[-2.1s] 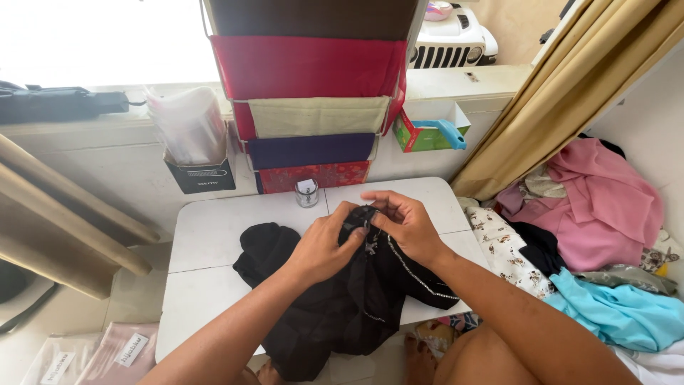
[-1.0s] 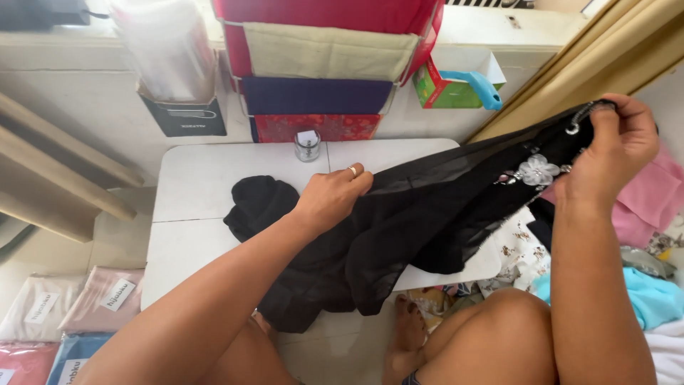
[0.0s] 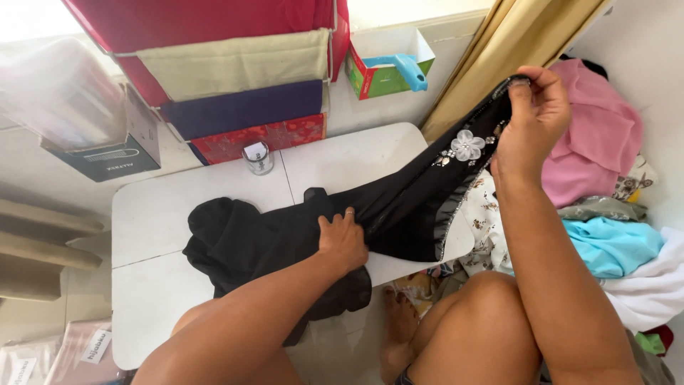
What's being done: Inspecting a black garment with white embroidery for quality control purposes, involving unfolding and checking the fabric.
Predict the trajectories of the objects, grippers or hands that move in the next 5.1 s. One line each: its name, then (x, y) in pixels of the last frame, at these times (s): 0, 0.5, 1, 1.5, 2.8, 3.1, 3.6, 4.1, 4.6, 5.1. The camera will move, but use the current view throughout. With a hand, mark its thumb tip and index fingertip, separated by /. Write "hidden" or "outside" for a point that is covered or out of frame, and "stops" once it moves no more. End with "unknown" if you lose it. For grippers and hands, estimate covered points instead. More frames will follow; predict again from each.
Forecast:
black garment with white embroidery: (358, 219) (362, 208) (324, 221) (333, 228) (314, 226) (254, 277) (253, 235) (279, 217) (319, 228) (319, 237)
left hand: (359, 244)/(353, 235) (239, 228)/(243, 222) (171, 256)/(183, 247) (226, 270)/(228, 273) (177, 204)/(187, 190) (248, 216)/(249, 198) (200, 183)/(204, 177) (218, 174)/(209, 156) (322, 223)/(325, 210) (316, 216)/(323, 199)
right hand: (519, 82)/(524, 73) (601, 96)/(613, 88) (550, 73)/(557, 70) (535, 86)/(537, 82) (499, 100)/(470, 115) (269, 228)/(258, 192) (303, 175)/(281, 174) (343, 157)/(341, 166) (356, 164)/(350, 176) (362, 163)/(355, 176)

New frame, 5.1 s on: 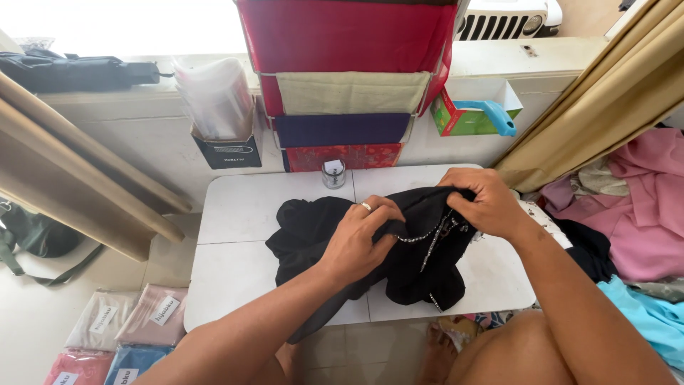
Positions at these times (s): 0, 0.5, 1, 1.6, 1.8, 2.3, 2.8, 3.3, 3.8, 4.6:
black garment with white embroidery: (393, 255) (389, 255) (371, 257) (365, 255) (363, 255) (363, 254) (358, 249) (353, 222) (367, 215) (371, 249)
left hand: (392, 235)/(402, 221) (386, 229)/(400, 200) (367, 214)/(380, 201) (349, 198)/(353, 192) (354, 200)/(357, 190) (351, 210)/(348, 203) (329, 191)/(328, 183) (263, 173)/(277, 159) (260, 192)/(283, 179) (326, 218)/(345, 196)
right hand: (446, 194)/(438, 204) (430, 203)/(421, 212) (427, 213)/(415, 218) (420, 210)/(408, 219) (419, 208)/(409, 214) (414, 203)/(403, 211) (411, 201)/(397, 209) (446, 177)/(430, 184) (493, 159)/(488, 165) (362, 223)/(365, 213)

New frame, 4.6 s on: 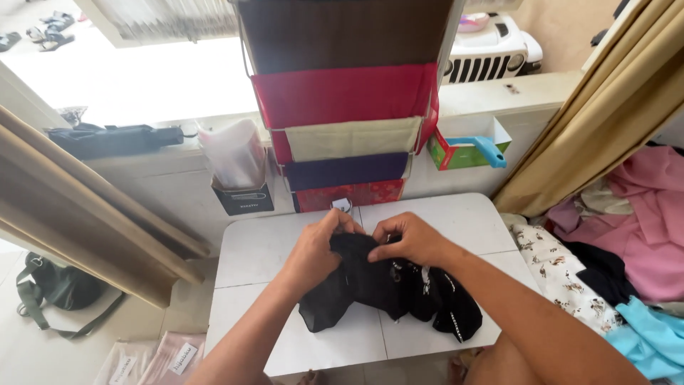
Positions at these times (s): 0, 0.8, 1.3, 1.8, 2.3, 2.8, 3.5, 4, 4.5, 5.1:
black garment with white embroidery: (379, 283) (383, 263) (384, 276) (383, 261) (380, 264) (378, 261) (379, 271) (379, 275) (394, 279) (379, 273)
left hand: (334, 256)/(351, 234) (316, 255)/(347, 232) (328, 246)/(360, 227) (297, 237)/(324, 215) (317, 232)/(329, 220) (320, 233)/(327, 222) (340, 227)/(346, 225) (316, 249)/(340, 234) (360, 265)/(385, 252) (328, 237)/(349, 223)
right hand: (369, 258)/(371, 249) (395, 208)/(389, 217) (388, 230)/(385, 234) (416, 207)/(413, 223) (418, 236)/(418, 224) (435, 202)/(438, 225) (390, 247)/(391, 197) (394, 208)/(390, 212) (390, 204)/(391, 227) (395, 223)/(389, 232)

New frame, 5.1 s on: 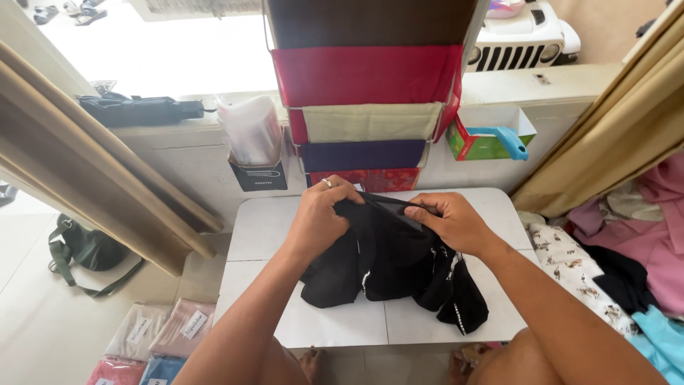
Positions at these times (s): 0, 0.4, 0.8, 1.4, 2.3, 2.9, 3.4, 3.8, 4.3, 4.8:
black garment with white embroidery: (387, 255) (383, 272) (384, 262) (384, 256) (407, 256) (399, 253) (396, 253) (403, 259) (401, 254) (385, 249)
left hand: (338, 215)/(360, 203) (368, 222)/(366, 201) (366, 222)/(358, 222) (362, 207)/(369, 209) (388, 259)/(379, 218) (378, 242)/(378, 220) (369, 234)/(367, 234) (391, 255)/(378, 241) (374, 239)/(370, 235) (337, 187)/(344, 189)
right hand: (407, 206)/(400, 215) (372, 252)/(387, 224) (413, 223)/(402, 224) (404, 213)/(403, 225) (415, 197)/(417, 214) (423, 193)/(424, 209) (412, 196)/(413, 214) (409, 198)/(410, 215) (415, 195)/(412, 211) (413, 209)/(408, 222)

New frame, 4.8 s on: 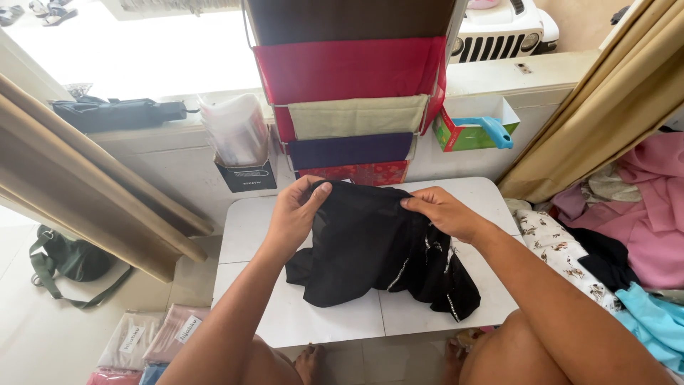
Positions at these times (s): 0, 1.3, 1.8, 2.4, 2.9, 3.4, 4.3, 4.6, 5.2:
black garment with white embroidery: (376, 244) (375, 274) (376, 277) (383, 267) (384, 274) (387, 272) (386, 277) (387, 275) (381, 262)
left hand: (325, 184)/(332, 186) (416, 240)/(417, 238) (396, 248)/(404, 245) (377, 235)/(383, 229) (381, 244)/(387, 238) (386, 264)/(388, 256) (396, 265)/(403, 258) (392, 266)/(397, 258) (326, 221)/(330, 212)
right hand: (402, 203)/(398, 215) (412, 192)/(413, 166) (410, 249)/(402, 233) (428, 226)/(417, 222) (405, 249)/(391, 227) (409, 213)/(413, 216) (417, 205)/(422, 213) (429, 191)/(434, 209) (446, 176)/(441, 183)

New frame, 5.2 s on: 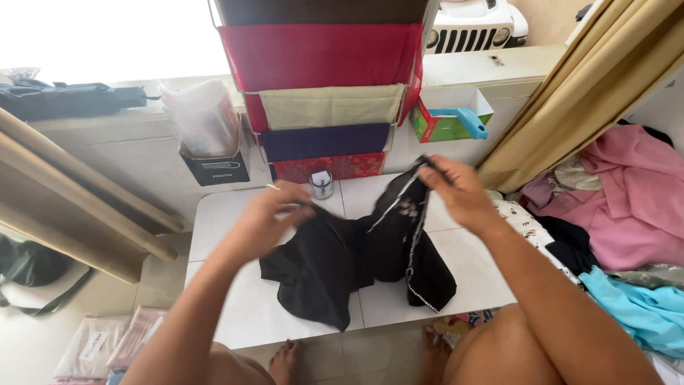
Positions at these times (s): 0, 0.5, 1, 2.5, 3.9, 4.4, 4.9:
black garment with white embroidery: (358, 255) (311, 226) (340, 298) (331, 320) (333, 287) (341, 267) (370, 240)
left hand: (301, 213)/(306, 204) outside (57, 211)/(56, 207) (239, 202)/(251, 192) (372, 241)/(357, 143) (358, 199)/(336, 190) (346, 262)/(336, 230)
right hand: (422, 166)/(417, 173) (506, 213)/(493, 214) (587, 131)/(585, 128) (445, 221)/(448, 231) (373, 237)/(355, 228) (392, 168)/(391, 160) (428, 133)/(432, 128)

